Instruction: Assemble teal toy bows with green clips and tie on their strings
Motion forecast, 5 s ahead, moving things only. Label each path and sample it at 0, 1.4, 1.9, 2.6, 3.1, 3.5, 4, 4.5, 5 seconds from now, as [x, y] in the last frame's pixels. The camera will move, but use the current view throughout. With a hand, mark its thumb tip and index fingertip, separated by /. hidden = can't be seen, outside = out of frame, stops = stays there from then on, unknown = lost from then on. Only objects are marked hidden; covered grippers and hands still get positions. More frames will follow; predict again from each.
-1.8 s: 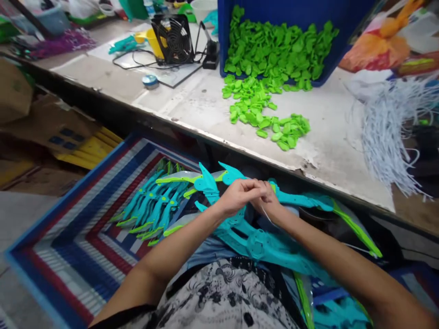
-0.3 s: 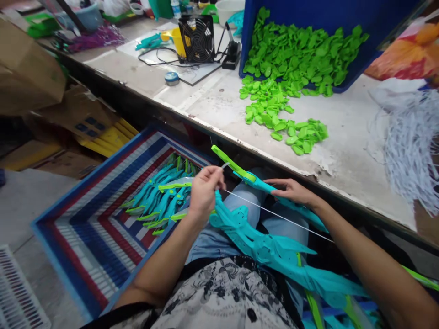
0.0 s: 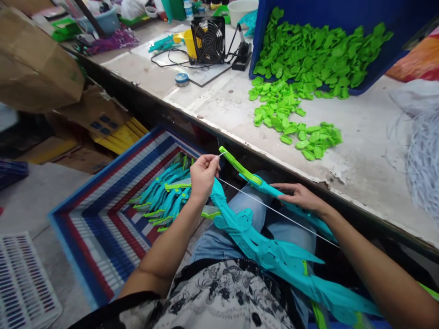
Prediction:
teal toy bow with green tips: [307, 216] [308, 218] [299, 215] [293, 209] [297, 207] [294, 209] [300, 214] [303, 219] [304, 218]
white bow string: [302, 227] [301, 225] [297, 221] [281, 215] [277, 203] [302, 211] [308, 215] [313, 217] [313, 221]
left hand: [220, 156]/[218, 160] [225, 154]/[223, 157] [225, 154]/[223, 152] [223, 158]/[220, 157] [225, 157]/[231, 162] [216, 146]/[216, 147] [223, 151]/[222, 152] [225, 156]/[226, 152] [231, 155]/[232, 156]
right hand: [278, 196]/[269, 186] [277, 197]/[269, 187] [259, 173]/[255, 164] [225, 154]/[224, 158] [251, 114]/[250, 119] [223, 154]/[222, 159] [224, 151]/[217, 146] [225, 152]/[221, 152] [233, 150]/[231, 152]

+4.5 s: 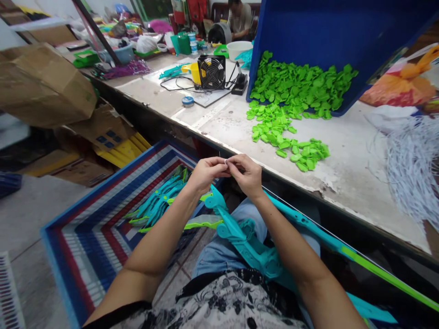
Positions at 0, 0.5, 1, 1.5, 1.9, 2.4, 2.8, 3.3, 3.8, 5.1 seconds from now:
teal toy bow with green tips: [301, 221] [302, 222] [303, 205] [298, 219] [294, 225] [297, 230] [294, 227] [295, 227] [311, 236] hidden
white bow string: [309, 219] [310, 224] [354, 207] [305, 201] [306, 198] [299, 198] [298, 198] [298, 197] [352, 230] hidden
small green clip: hidden hidden [301, 159] [327, 173] [347, 187] [332, 202] [297, 227] [294, 232] [306, 238] hidden
left hand: [230, 167]/[230, 164] [235, 166]/[235, 168] [263, 176]/[267, 169] [295, 221]/[291, 209] [297, 227]/[289, 217] [307, 224]/[292, 223] [307, 220]/[290, 222] [301, 229]/[290, 220] [305, 240]/[321, 226] unknown
right hand: [230, 164]/[226, 164] [236, 162]/[234, 164] [294, 164]/[290, 163] [331, 171]/[327, 173] [347, 180]/[349, 178] [331, 210]/[327, 200] [299, 234]/[295, 224] [290, 231]/[302, 215] [305, 243]/[315, 220] unknown

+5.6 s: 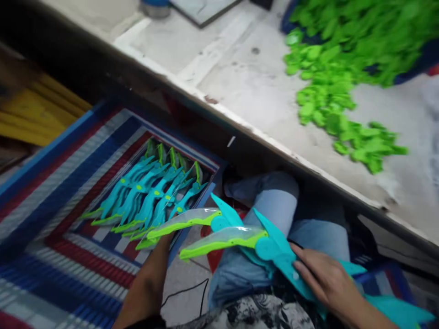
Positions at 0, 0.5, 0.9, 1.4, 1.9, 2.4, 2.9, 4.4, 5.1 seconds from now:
teal toy bow with green tips: [302, 270] [301, 224] [311, 226] [322, 231] [323, 231] [304, 218] [306, 220] [319, 229] [318, 225]
teal toy bow with green tips: [319, 288] [276, 250] [276, 250] [289, 261] [313, 283] stops
small green clip: hidden hidden hidden [401, 198] [405, 205] [398, 190] [392, 174] [330, 234] [324, 231]
right hand: [301, 266]/[289, 244] [300, 209]/[289, 198] [352, 153]/[344, 148] [412, 203]/[402, 194] [404, 211]/[399, 195] [400, 180]/[392, 172] [410, 178]/[394, 173] [332, 241]/[325, 231] [336, 230]/[336, 214]

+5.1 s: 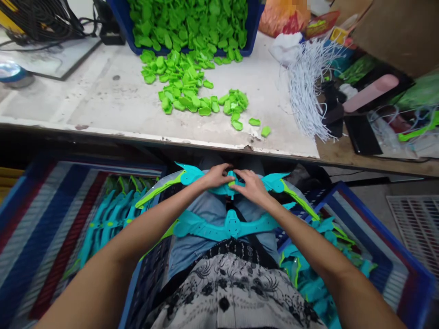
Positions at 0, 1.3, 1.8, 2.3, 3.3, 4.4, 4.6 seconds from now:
teal toy bow with green tips: [233, 227] [233, 227] [233, 227] [233, 227] [236, 217] stops
small green clip: [265, 132] [233, 186] [233, 187] [234, 177] [233, 181] stops
small green clip: [254, 122] [254, 122] [254, 122] [255, 122] [257, 165] [236, 218] [236, 215]
left hand: [234, 178]/[233, 170] [238, 175]/[230, 181] [238, 184]/[230, 179] [228, 189]/[239, 181] [241, 204]/[233, 210] [236, 220]/[235, 208] [232, 229]/[239, 209]
right hand: [234, 180]/[235, 168] [236, 193]/[231, 187] [232, 188]/[238, 170] [255, 127]/[253, 121] [256, 173]/[253, 167] [241, 186]/[239, 179] [239, 133]/[238, 127]

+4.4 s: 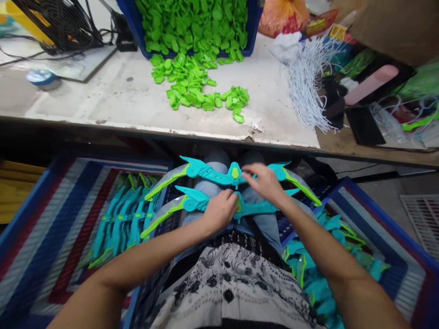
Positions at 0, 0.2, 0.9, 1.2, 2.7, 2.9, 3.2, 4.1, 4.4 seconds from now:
teal toy bow with green tips: [237, 206] [237, 204] [241, 203] [240, 204] [229, 199] [225, 198] stops
small green clip: [239, 118] [238, 119] [274, 129] [249, 184] [229, 200] [225, 198] stops
left hand: [238, 208]/[238, 197] [234, 217]/[241, 198] [244, 204]/[237, 204] [245, 199]/[236, 204] [226, 211]/[240, 205] [221, 210]/[235, 205] [223, 207]/[237, 202] [300, 222]/[303, 224] [301, 221]/[305, 223]
right hand: [242, 174]/[240, 169] [239, 125]/[239, 120] [269, 128]/[272, 125] [251, 188]/[248, 181] [302, 121]/[304, 117] [305, 120]/[307, 117] [309, 133]/[317, 131] [329, 225]/[325, 226] [321, 225]/[316, 225]

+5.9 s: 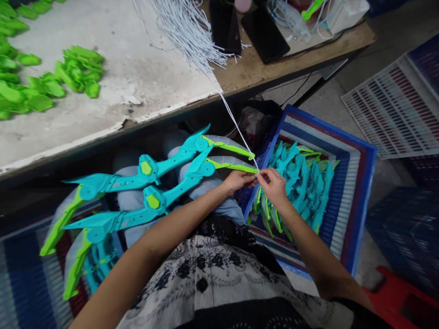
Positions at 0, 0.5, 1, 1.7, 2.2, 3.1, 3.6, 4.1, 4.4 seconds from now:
teal toy bow with green tips: [147, 170] [147, 170] [147, 170] [145, 169] [145, 168] [137, 172] [164, 160] [158, 157] [158, 158]
teal toy bow with green tips: [154, 202] [155, 201] [154, 204] [161, 211] stops
white bow string: [235, 125] [250, 154] hidden hidden hidden [89, 266] stops
white bow string: [231, 114] [243, 122] [235, 128] [208, 127] [211, 131] [136, 186] [142, 189] [71, 214] [58, 221]
small green clip: [146, 167] [146, 167] [146, 167] [144, 166] [144, 165] [136, 169] hidden hidden hidden
small green clip: [153, 201] [155, 200] [153, 203] hidden hidden [157, 216] stops
left hand: [258, 178]/[257, 179] [228, 198]/[222, 205] unknown
right hand: [258, 174]/[258, 176] [261, 169]/[263, 171] [262, 174]/[264, 175] [252, 157]/[251, 159] [249, 162]/[248, 160] [223, 149]/[226, 137] [111, 192]/[90, 185] [111, 180]/[114, 176] [109, 181]/[114, 177]

